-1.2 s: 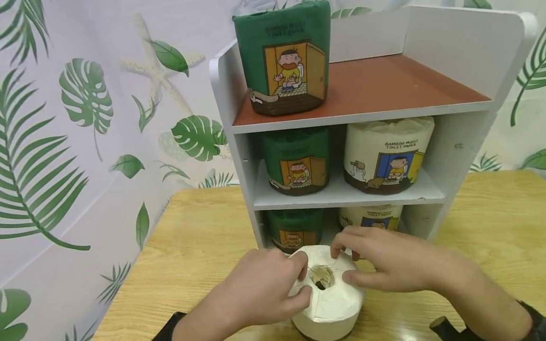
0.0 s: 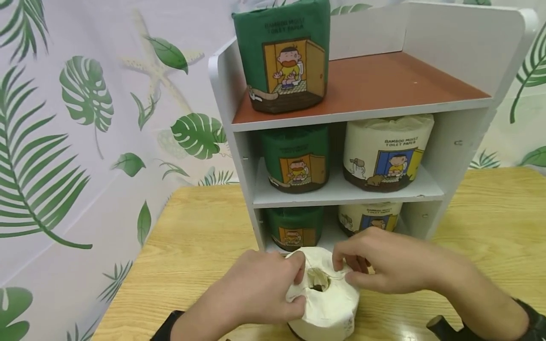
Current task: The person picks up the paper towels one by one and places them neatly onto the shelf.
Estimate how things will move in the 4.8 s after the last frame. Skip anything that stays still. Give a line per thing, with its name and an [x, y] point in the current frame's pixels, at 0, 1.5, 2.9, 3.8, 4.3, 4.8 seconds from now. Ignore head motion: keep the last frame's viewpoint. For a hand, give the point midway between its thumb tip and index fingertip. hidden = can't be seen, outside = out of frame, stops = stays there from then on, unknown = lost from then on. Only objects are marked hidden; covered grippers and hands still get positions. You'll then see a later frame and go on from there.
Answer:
cream-wrapped toilet paper roll: [322, 295] [312, 288] [317, 284] [317, 287] [313, 293] hidden
left hand: [303, 281] [301, 278] [296, 264] [299, 264] [295, 270] unknown
right hand: [344, 268] [330, 256] [339, 264] [338, 272] [334, 274] unknown

